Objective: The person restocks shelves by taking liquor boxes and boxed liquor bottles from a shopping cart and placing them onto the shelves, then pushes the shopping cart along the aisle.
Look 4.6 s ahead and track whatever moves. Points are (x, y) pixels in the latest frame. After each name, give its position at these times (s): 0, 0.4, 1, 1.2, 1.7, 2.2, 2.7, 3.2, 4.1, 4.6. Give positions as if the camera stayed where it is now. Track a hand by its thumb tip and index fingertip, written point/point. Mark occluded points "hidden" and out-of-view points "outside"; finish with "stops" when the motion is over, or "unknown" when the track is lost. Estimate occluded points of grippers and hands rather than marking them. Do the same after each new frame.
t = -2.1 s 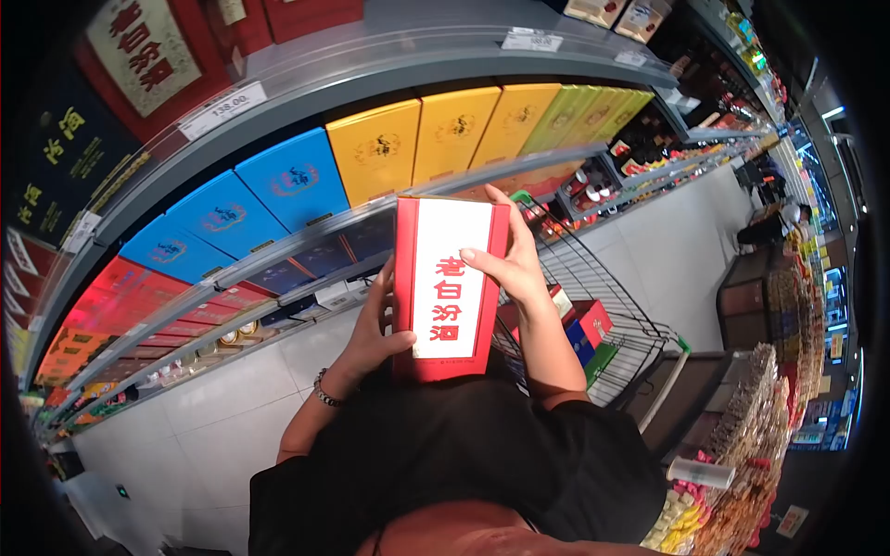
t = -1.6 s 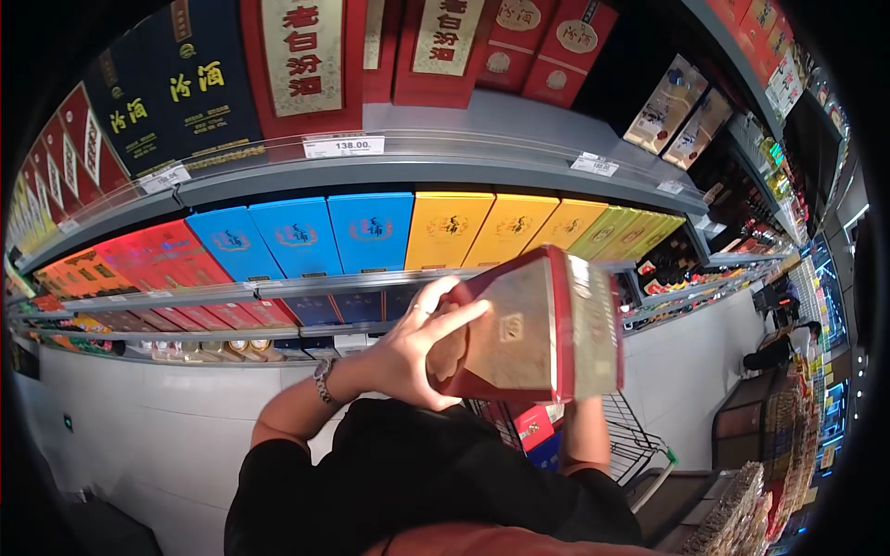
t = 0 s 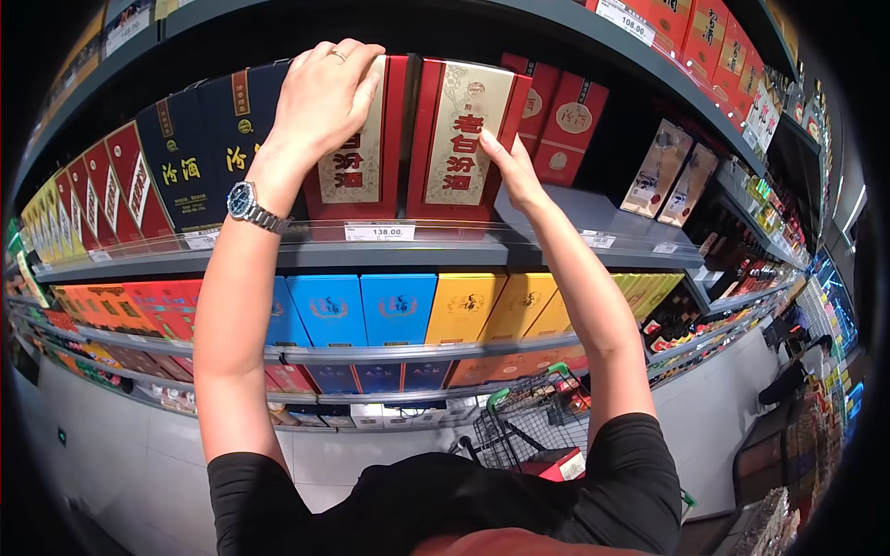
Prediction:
dark red liquor box with cream label: (464, 142) (455, 140) (447, 170) stops
dark red liquor box with cream label: (568, 458) (568, 458) (568, 458) (568, 458) (568, 458) (568, 458) (563, 458) (574, 442) (612, 374) (555, 411)
left hand: (373, 73)/(378, 51) (374, 75)/(378, 51) (380, 145)/(378, 94) (367, 335)/(387, 329) (408, 435)/(421, 421) (425, 442)/(431, 424) (442, 452)/(444, 436) (441, 446)/(444, 430) (480, 439)/(483, 427) (508, 405)/(525, 424)
right hand: (481, 137)/(481, 117) (469, 141)/(477, 119) (530, 253)/(574, 217) (520, 373)/(531, 357) (544, 484)/(550, 481) (561, 472)/(572, 483) (566, 465)/(574, 484) (558, 446)/(588, 465) (617, 419)/(637, 362) (618, 398)/(569, 338)

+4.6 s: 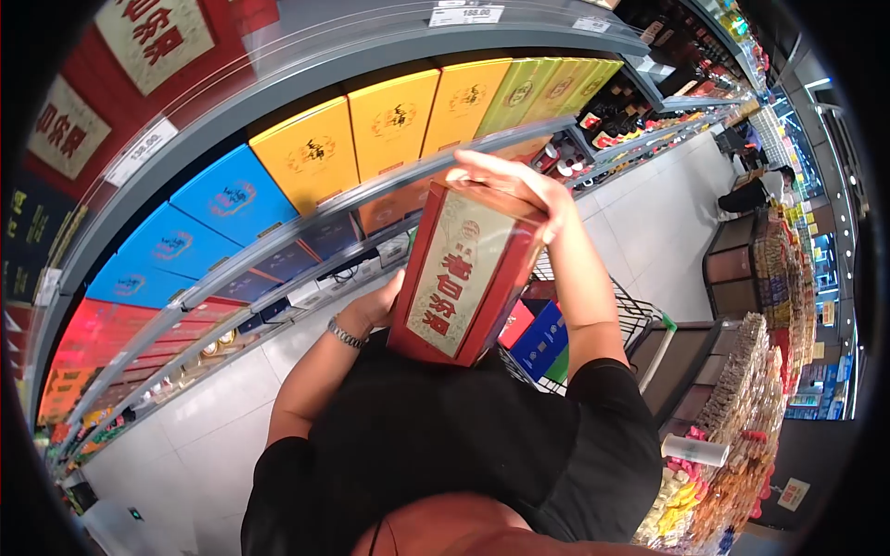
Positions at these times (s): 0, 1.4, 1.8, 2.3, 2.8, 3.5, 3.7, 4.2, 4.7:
dark red liquor box with cream label: (463, 274) (551, 289) outside outside outside outside outside outside outside
left hand: (411, 263)/(445, 276) (414, 316)/(483, 224) unknown
right hand: (555, 244)/(458, 161) (500, 268)/(493, 197) (495, 23)/outside outside outside outside outside outside (528, 295)/(526, 297)

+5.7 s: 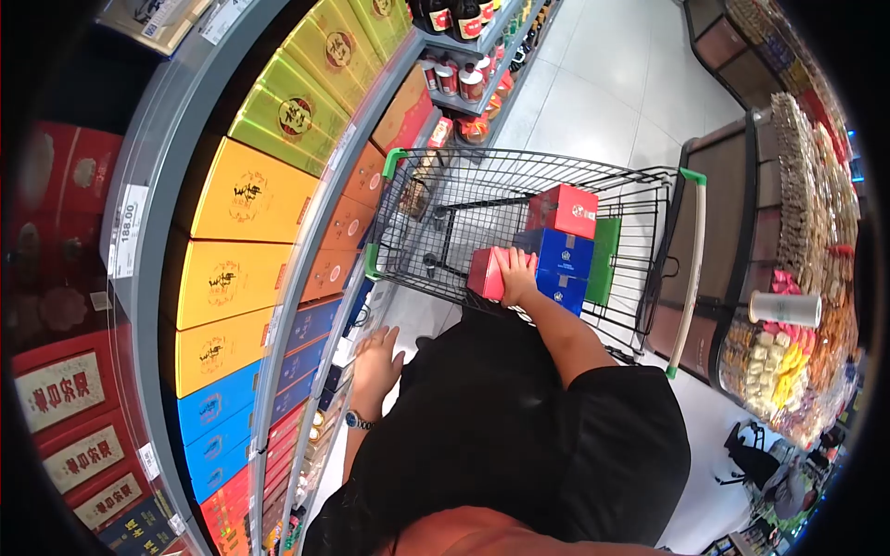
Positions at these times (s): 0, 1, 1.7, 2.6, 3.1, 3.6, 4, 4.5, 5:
bright red Fenjiu box with gold oval: (496, 274) (497, 228) (432, 320) (369, 340) (394, 320) (387, 302) (389, 301) (401, 295) (344, 337)
left hand: (402, 354)/(397, 328) (385, 350)/(375, 326) (407, 243)/(455, 242) (311, 321)/(361, 286) (343, 283)/(379, 269) (352, 294)/(383, 278) (341, 298)/(355, 274) (388, 357)/(343, 297) (279, 262)/(274, 227)
right hand: (506, 302)/(499, 247) (513, 254)/(511, 192) (574, 401)/(420, 165) (291, 258)/(293, 232) (399, 190)/(327, 200) (418, 199)/(368, 210) (433, 206)/(390, 214) (455, 214)/(411, 218) (390, 242)/(338, 256)

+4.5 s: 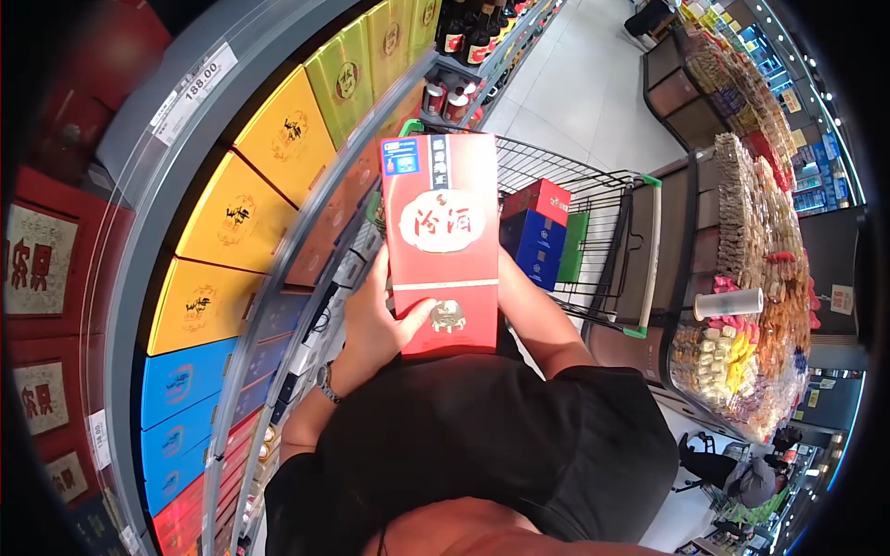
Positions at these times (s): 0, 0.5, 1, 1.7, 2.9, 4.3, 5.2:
bright red Fenjiu box with gold oval: (442, 243) (408, 260) (409, 266) (403, 271) (401, 273) (405, 282) (416, 259)
left hand: (427, 301)/(385, 240) (358, 175)/(351, 148) (333, 173)/(354, 179) (334, 191)/(345, 186) (293, 190)/(340, 185) (303, 198)/(342, 195) (389, 306)/(358, 239)
right hand: (477, 190)/(435, 191) (439, 193)/(386, 201) (422, 145)/(396, 151) (356, 188)/(352, 202) (355, 189)/(348, 200) (356, 192)/(348, 207) (371, 183)/(358, 199)

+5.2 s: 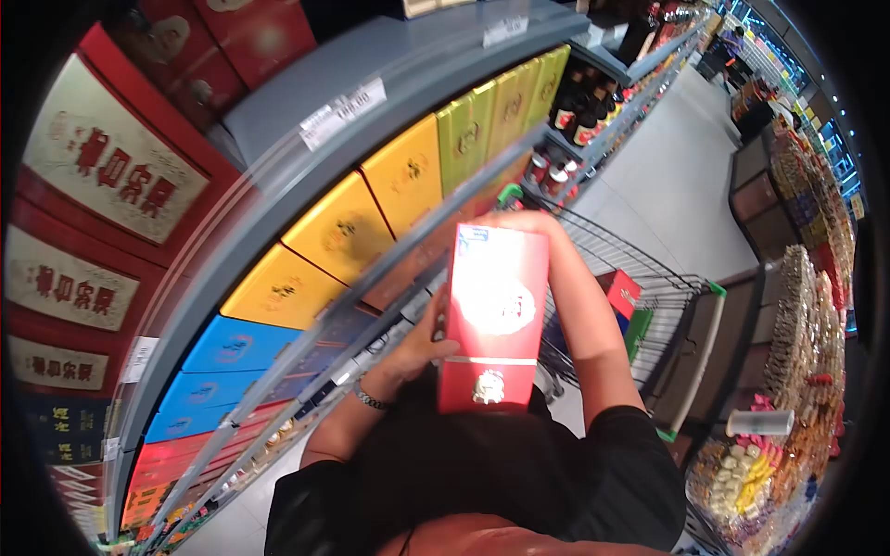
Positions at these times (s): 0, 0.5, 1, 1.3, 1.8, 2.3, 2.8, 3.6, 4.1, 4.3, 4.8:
bright red Fenjiu box with gold oval: (492, 317) (490, 307) (580, 308) (633, 216) outside (262, 4) (261, 17) outside outside outside (300, 0)
left hand: (459, 350)/(446, 284) (456, 346)/(443, 270) (498, 405)/(539, 290) (509, 347)/(744, 422) unknown
right hand: (471, 239)/(455, 249) (547, 265)/(512, 253) (557, 371)/(551, 298) (586, 178)/(621, 85) (394, 52)/outside (340, 37)/outside (325, 43)/(263, 11) (325, 25)/outside outside outside outside

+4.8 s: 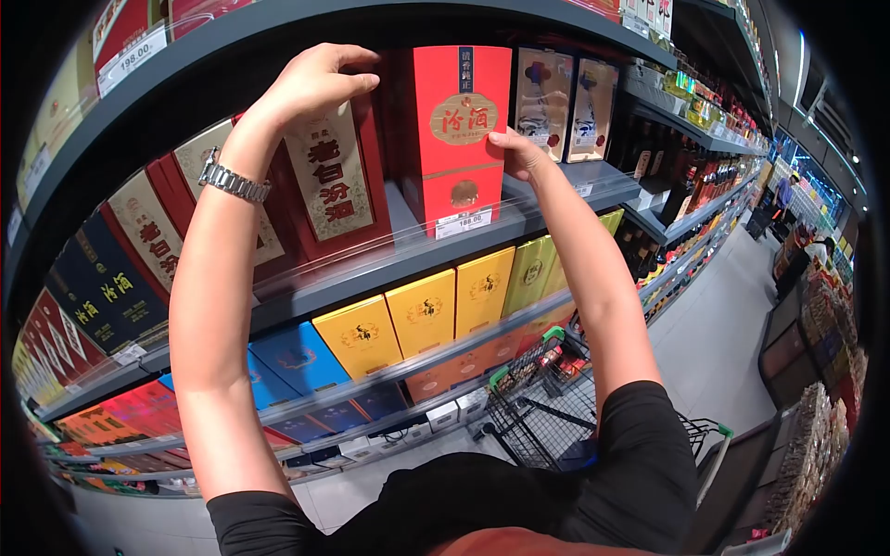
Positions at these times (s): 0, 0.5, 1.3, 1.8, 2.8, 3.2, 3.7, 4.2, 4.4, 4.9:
bright red Fenjiu box with gold oval: (460, 136) (430, 139) (429, 135) (432, 172) stops
wire shopping cart with green trim: (556, 406) (556, 406) (556, 406) (556, 406) (598, 437) (612, 432) (622, 422) stops
red liquor box with white logo on top: hidden hidden hidden hidden (646, 410) (646, 410) (646, 410) (646, 410) (670, 381) (664, 371)
left hand: (370, 81)/(370, 58) (384, 69)/(377, 46) (382, 79)/(377, 52) (373, 78)/(371, 43) (502, 439)/(511, 420) (489, 443)/(496, 425) (472, 442)/(476, 423) (523, 443)/(522, 426) (551, 438)/(548, 423) (550, 439)/(543, 426)
right hand: (486, 139)/(469, 119) (454, 140)/(431, 128) (465, 149)/(447, 144) (562, 218)/(593, 185) (581, 495)/(581, 488) (596, 494)/(597, 489) (615, 486)/(616, 480) (660, 412)/(664, 417) (649, 402)/(671, 409) (646, 396)/(674, 395)

